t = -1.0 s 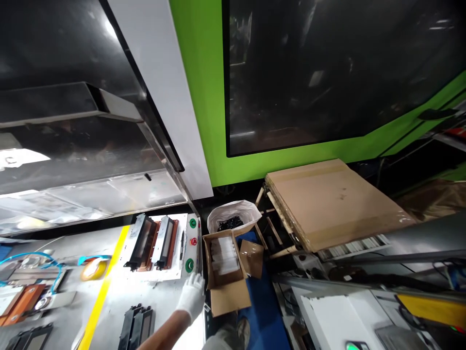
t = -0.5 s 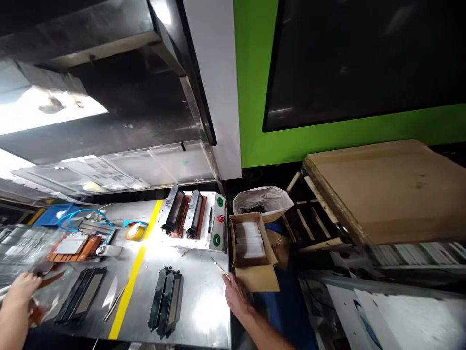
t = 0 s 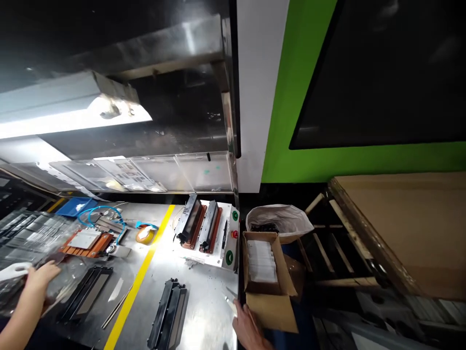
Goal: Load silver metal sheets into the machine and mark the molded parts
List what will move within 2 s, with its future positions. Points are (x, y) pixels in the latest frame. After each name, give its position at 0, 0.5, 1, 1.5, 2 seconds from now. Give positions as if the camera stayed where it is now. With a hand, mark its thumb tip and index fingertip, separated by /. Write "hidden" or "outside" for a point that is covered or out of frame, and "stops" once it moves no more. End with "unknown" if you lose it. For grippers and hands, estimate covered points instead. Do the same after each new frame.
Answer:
left hand: (98, 269)/(100, 248) (212, 236)/(213, 225) (207, 229)/(211, 218) (210, 228)/(211, 217) (209, 225)/(210, 211)
right hand: (238, 318)/(233, 302) (232, 230)/(226, 220) (224, 220)/(213, 217) (223, 218)/(214, 217) (223, 214)/(213, 211)

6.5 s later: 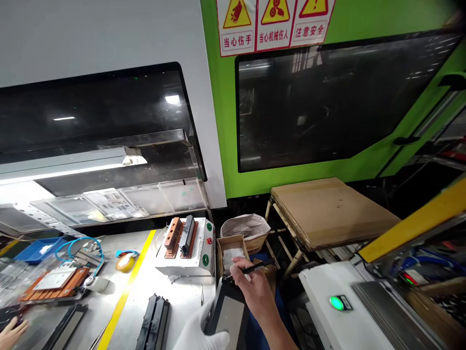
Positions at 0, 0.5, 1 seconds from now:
black rectangular molded part with metal sheet: (204, 305) (202, 308) (196, 295)
black marker pen: (253, 268) (264, 313) outside
right hand: (233, 267)/(232, 279) (248, 302)/(242, 307) (244, 336)/(238, 344)

